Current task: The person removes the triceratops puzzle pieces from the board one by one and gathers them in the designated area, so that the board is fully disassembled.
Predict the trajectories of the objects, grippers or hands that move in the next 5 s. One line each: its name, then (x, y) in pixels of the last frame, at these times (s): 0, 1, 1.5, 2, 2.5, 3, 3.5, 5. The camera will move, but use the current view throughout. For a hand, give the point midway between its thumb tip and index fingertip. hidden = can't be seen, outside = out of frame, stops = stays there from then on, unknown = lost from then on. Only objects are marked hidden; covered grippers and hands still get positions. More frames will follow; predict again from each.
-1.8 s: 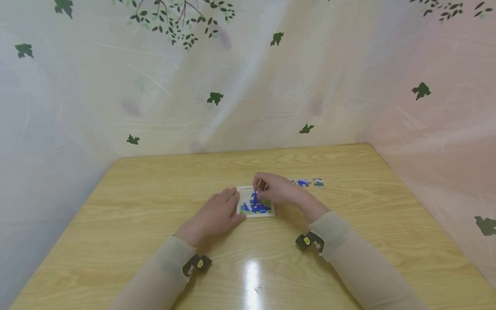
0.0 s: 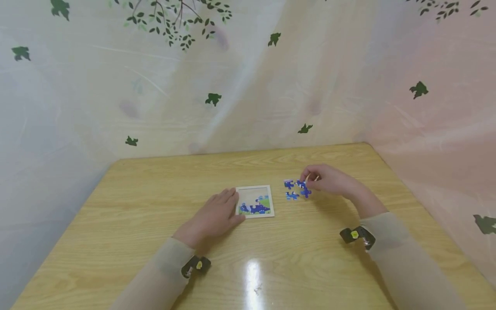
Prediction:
right hand: (304, 184) (306, 190) (306, 190) (307, 192) (309, 180) (293, 172) (266, 184) (263, 201)

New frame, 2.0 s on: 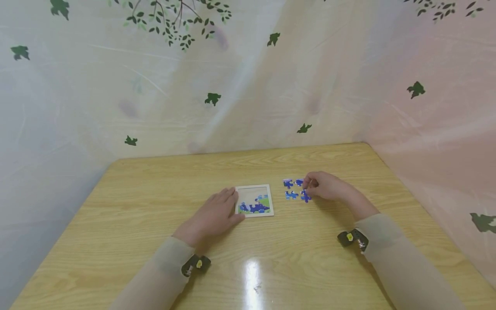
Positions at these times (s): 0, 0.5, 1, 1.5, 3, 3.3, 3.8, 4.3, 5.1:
light blue and green puzzle piece: (263, 200) (263, 200) (263, 200) (263, 200) (263, 200) (262, 199) (263, 197) (271, 186) (311, 178)
right hand: (306, 191) (309, 179) (292, 172) (266, 183) (262, 200) (263, 200) (264, 199) (272, 187) (311, 176)

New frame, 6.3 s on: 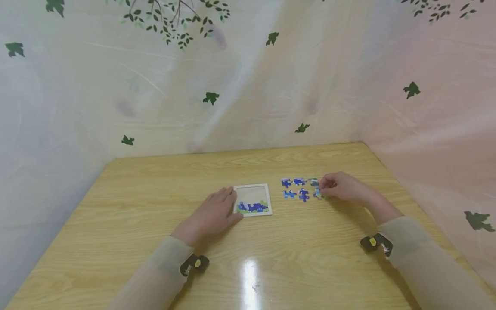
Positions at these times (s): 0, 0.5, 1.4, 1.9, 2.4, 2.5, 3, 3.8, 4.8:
blue and green corner puzzle piece: (242, 207) (242, 207) (242, 207) (242, 207) (242, 207) (242, 207) (241, 208) (243, 206) (251, 194)
right hand: (320, 192) (320, 193) (301, 182) (263, 187) (243, 198) (241, 200) (241, 206) (244, 207) (253, 189)

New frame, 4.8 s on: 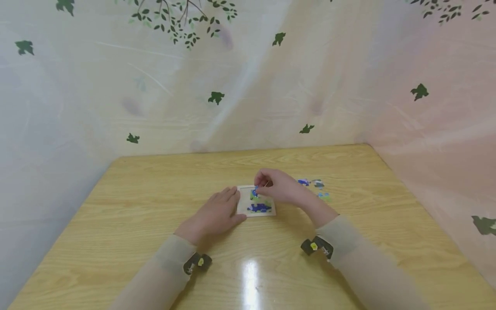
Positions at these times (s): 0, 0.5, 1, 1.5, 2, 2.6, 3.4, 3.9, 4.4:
blue and green corner puzzle piece: (255, 194) (282, 192) (296, 201) (296, 208) stops
right hand: (257, 189) (284, 187) (297, 195) (297, 202) (295, 204) (295, 205) (271, 196) (255, 203) (255, 208)

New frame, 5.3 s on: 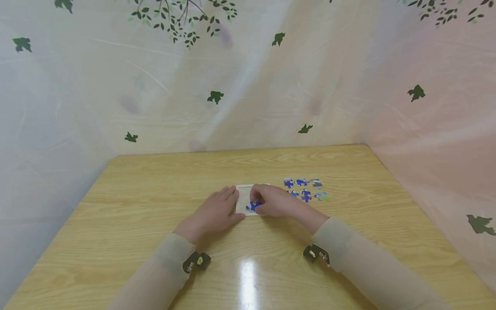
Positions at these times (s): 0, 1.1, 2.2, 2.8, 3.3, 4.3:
dark blue edge puzzle piece: (254, 206) (284, 192) (309, 208) stops
right hand: (255, 207) (287, 190) (311, 206) (311, 207) (311, 208) (285, 197)

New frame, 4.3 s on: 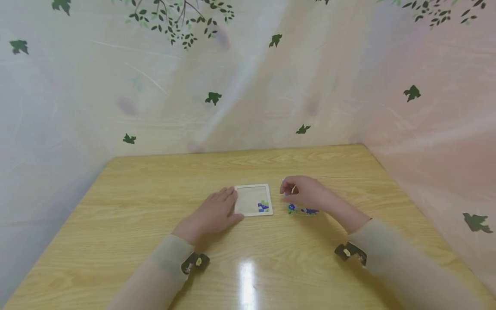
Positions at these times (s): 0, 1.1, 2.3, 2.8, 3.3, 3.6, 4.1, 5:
dark blue and green corner puzzle piece: (263, 207) (263, 207) (266, 204) (290, 193) (316, 196) (324, 201) (328, 207) (327, 209)
right hand: (283, 197) (264, 205) (267, 198) (292, 189) (315, 191) (324, 196) (327, 202) (326, 205)

